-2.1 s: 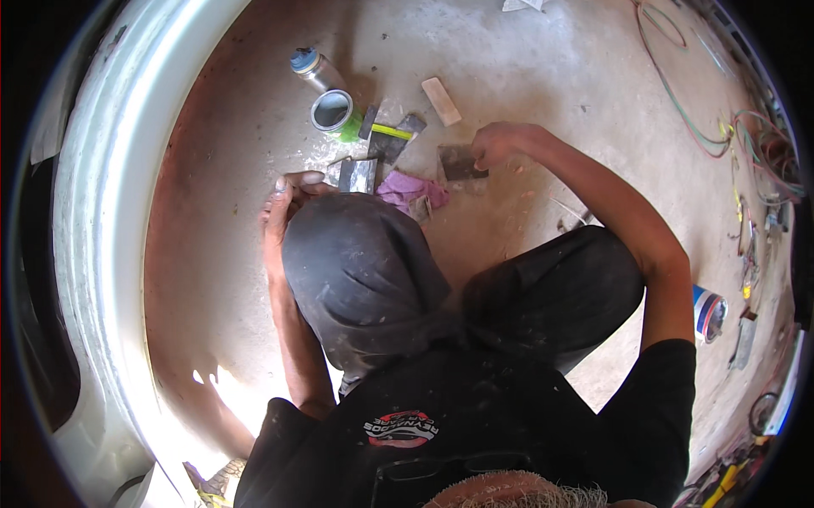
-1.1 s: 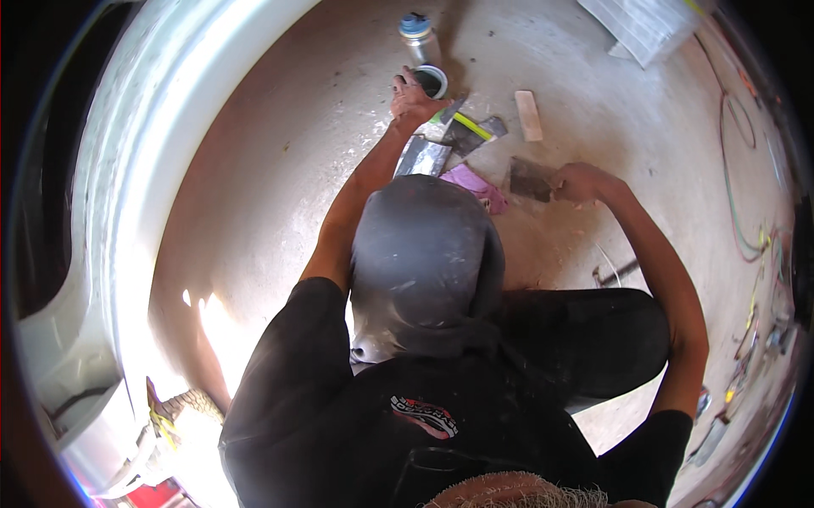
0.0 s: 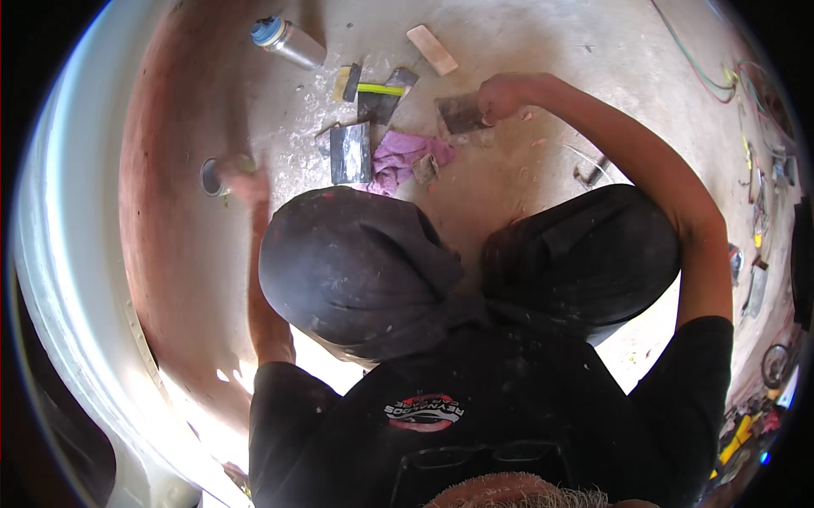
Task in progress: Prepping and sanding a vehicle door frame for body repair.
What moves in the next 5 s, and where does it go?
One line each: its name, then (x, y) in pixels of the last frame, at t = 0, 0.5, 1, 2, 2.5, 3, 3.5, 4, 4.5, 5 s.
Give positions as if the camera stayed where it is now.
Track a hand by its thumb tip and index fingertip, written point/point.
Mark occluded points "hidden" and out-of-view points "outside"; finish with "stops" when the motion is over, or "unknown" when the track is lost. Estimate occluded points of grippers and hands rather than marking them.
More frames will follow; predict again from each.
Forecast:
purple rag: (407, 157) (428, 154) (401, 183) (354, 172) (250, 185) (218, 199) (214, 184) (257, 123) (273, 115) (273, 115)
shiny metal scraper with black grip: (351, 152) (351, 152) (351, 152) (354, 143) (231, 154) (206, 173) (203, 157) (248, 90) (255, 94) (255, 94)
left hand: (274, 147)/(232, 148) (411, 174)/(411, 140) (390, 163)/(379, 155) (338, 152)/(318, 149) (234, 177)/(227, 178) (195, 197)/(193, 192) (190, 179)/(185, 178) (229, 114)/(219, 117) (401, 109)/(376, 77) (426, 71)/(447, 52)
right hand: (494, 124)/(500, 118) (480, 116)/(487, 104) (481, 116)/(485, 104) (484, 117)/(488, 108) (494, 120)/(493, 111) (494, 118)/(491, 111) (489, 114)/(493, 106) (496, 112)/(490, 104) (497, 117)/(498, 107) (511, 140)/(506, 129)

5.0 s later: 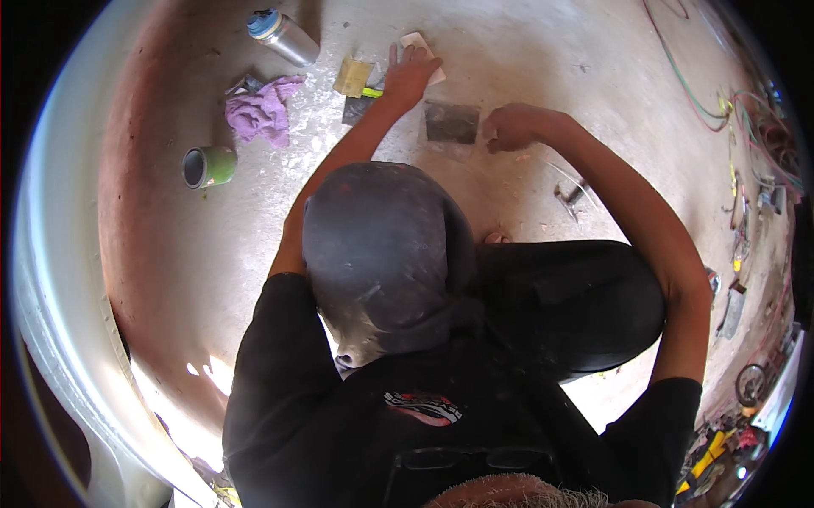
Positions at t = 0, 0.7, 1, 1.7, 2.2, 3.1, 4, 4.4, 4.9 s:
pale rectangular sanding block: (424, 57) hidden hidden (250, 193) stops
dark rectangular metal plate: (452, 123) (452, 123) (452, 123) (449, 123) (432, 147) (472, 90) (505, 75) (443, 195) (435, 172)
translucent plastic sheet: (449, 145) (449, 145) (448, 145) (447, 147) (419, 169) (416, 141) (387, 142) (427, 172) (412, 154)
claw hammer: (574, 197) (574, 197) (574, 197) (574, 197) (574, 197) (574, 197) (574, 197) (574, 197) (595, 176)
left hand: (415, 77)/(437, 60) (276, 133)/(258, 125) (267, 164)/(244, 153) (444, 151)/(442, 103) (433, 144)/(425, 140) (404, 136)/(404, 142) (378, 142)/(382, 136) (420, 172)/(426, 177) (423, 168)/(422, 158)
right hand: (493, 152)/(489, 142) (460, 123)/(476, 117) (497, 116)/(491, 103) (520, 126)/(530, 122) (506, 129)/(510, 121) (472, 68)/(484, 64) (520, 58)/(515, 60) (454, 177)/(458, 175) (559, 178)/(564, 184)

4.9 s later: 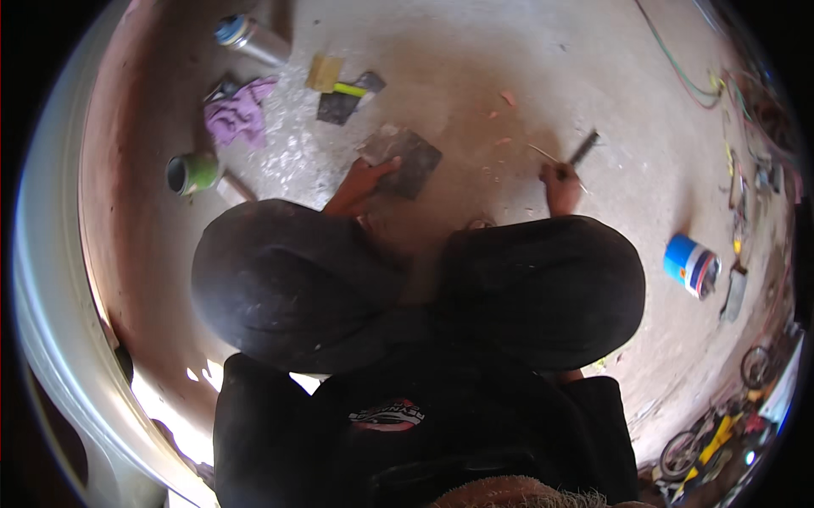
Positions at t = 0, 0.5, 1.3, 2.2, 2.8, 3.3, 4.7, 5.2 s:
dark rectangular metal plate: (407, 164) (409, 179) (397, 160) (394, 154) (415, 156) (396, 142) (230, 190) (212, 234)
translucent plastic sheet: (382, 147) (391, 161) hidden (406, 187) hidden hidden (257, 207) hidden
claw hammer: (577, 156) (572, 155) (512, 159) (446, 163) (401, 177) (380, 165) (239, 207) (215, 236)
thin stick: (557, 163) (551, 158) (499, 149) (482, 108) stops
left hand: (395, 161)/(395, 151) (402, 172)/(406, 164) (371, 159)/(391, 161) (389, 159)/(391, 157) (422, 170)/(414, 171) (408, 150)/(396, 150) (243, 188)/(237, 202) (204, 239)/(212, 244)
right hand: (541, 161)/(547, 167) (551, 165)/(566, 175) (507, 164)/(499, 162) (455, 174)/(455, 176) (429, 206)/(424, 173) (451, 175)/(444, 153) (465, 159)/(461, 157) (471, 161)/(467, 158)

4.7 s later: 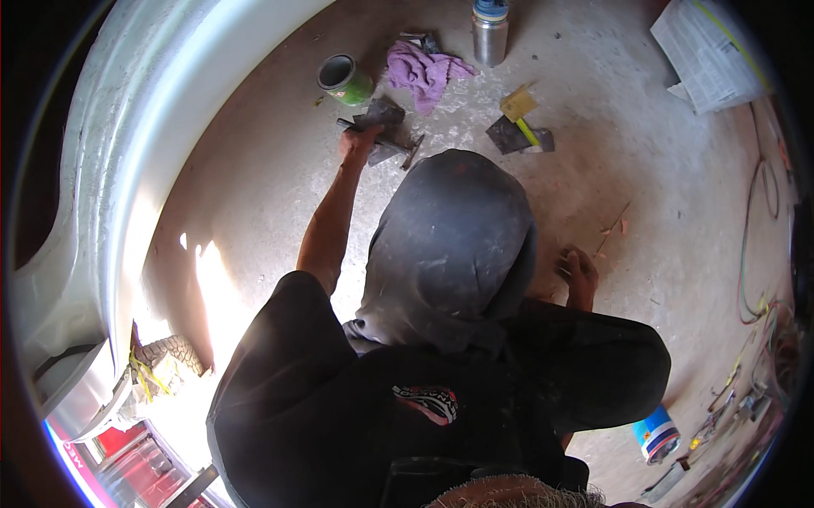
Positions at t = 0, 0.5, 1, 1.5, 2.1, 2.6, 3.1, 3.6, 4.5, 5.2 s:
dark rectangular metal plate: (382, 121) (327, 139) (320, 129) (325, 130) (325, 130) (325, 130) (325, 130) (325, 130) hidden hidden
claw hammer: (380, 141) (331, 143) (319, 128) (333, 126) stops
yellow plastic spreader: (518, 103) (518, 103) (518, 103) (518, 103) (513, 98) (519, 152) (542, 138) (540, 151) (297, 128) (425, 128)
dark scraper with neon yellow edge: (514, 133) (514, 133) (514, 133) (514, 133) (514, 133) (530, 134) (524, 153) (523, 157) (311, 137) (362, 142)
left hand: (384, 127)/(366, 133) (313, 137)/(312, 146) (311, 129)/(316, 145) (451, 121)/(425, 92) (507, 106)/(502, 103) (516, 144)/(529, 122) (531, 143)/(533, 118) (523, 152)/(531, 130) (298, 130)/(301, 129) (503, 142)/(511, 124)
right hand: (574, 252)/(569, 247) (578, 257)/(572, 251) (576, 261)/(570, 255) (566, 260)/(559, 254) (559, 261)/(550, 258) (553, 259)/(544, 255) (552, 260)/(543, 259) (551, 259)/(542, 255) (546, 253)/(536, 250) (567, 257)/(562, 252)

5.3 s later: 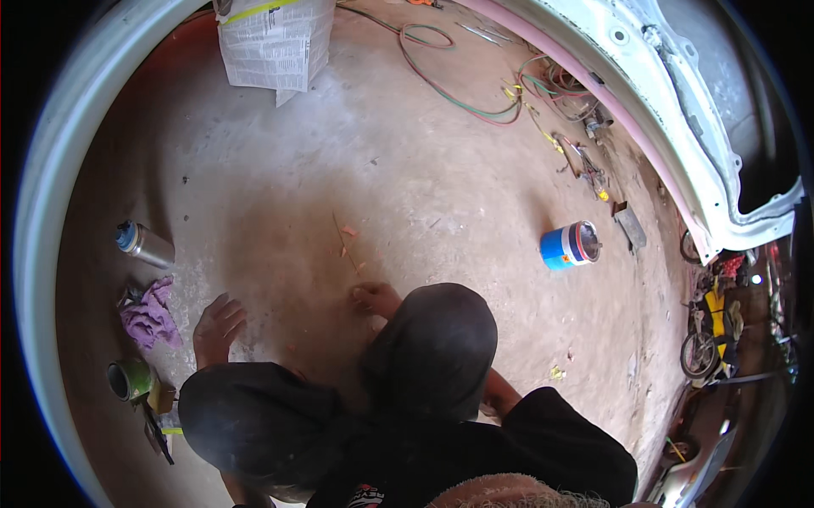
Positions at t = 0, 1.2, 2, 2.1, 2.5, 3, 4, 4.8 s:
left hand: (208, 318)/(213, 298) (216, 339)/(250, 314) (337, 376)/(325, 348) (315, 373)/(310, 348) (368, 307)/(345, 288) (378, 304)/(356, 277) (315, 288)/(317, 248) (373, 277)/(368, 240)
right hand: (348, 294)/(344, 295) (337, 306)/(333, 281) (312, 307)/(300, 292) (313, 310)/(304, 294) (370, 292)/(353, 272) (390, 297)/(368, 277) (365, 268)/(366, 252) (391, 272)/(379, 241)

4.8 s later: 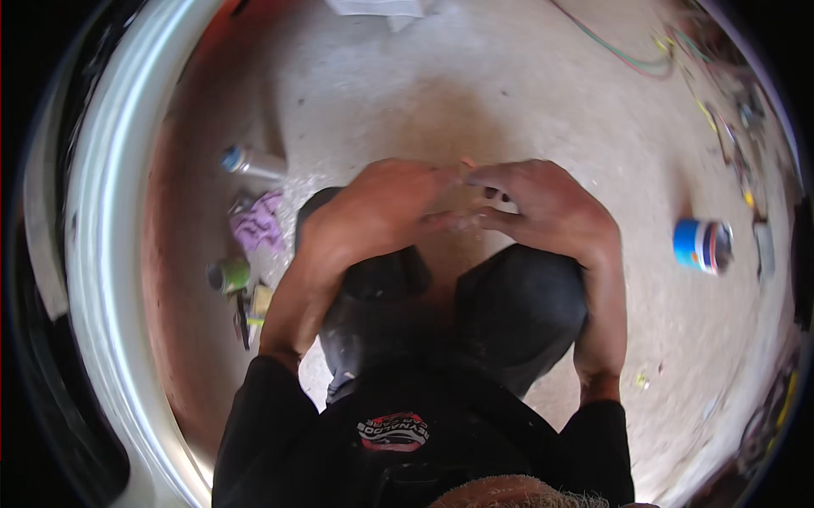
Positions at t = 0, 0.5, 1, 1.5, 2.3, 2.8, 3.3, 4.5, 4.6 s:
left hand: (457, 222)/(462, 179) (472, 217)/(466, 179) (465, 230)/(459, 185) (458, 240)/(452, 202) (428, 223)/(418, 186) (424, 203)/(427, 157) outside outside outside
right hand: (481, 220)/(475, 182) (487, 211)/(482, 184) (484, 216)/(478, 182) (481, 214)/(475, 181) (464, 231)/(464, 188) (452, 225)/(457, 191) (448, 247)/(462, 220) (455, 246)/(467, 210) (452, 243)/(466, 210)

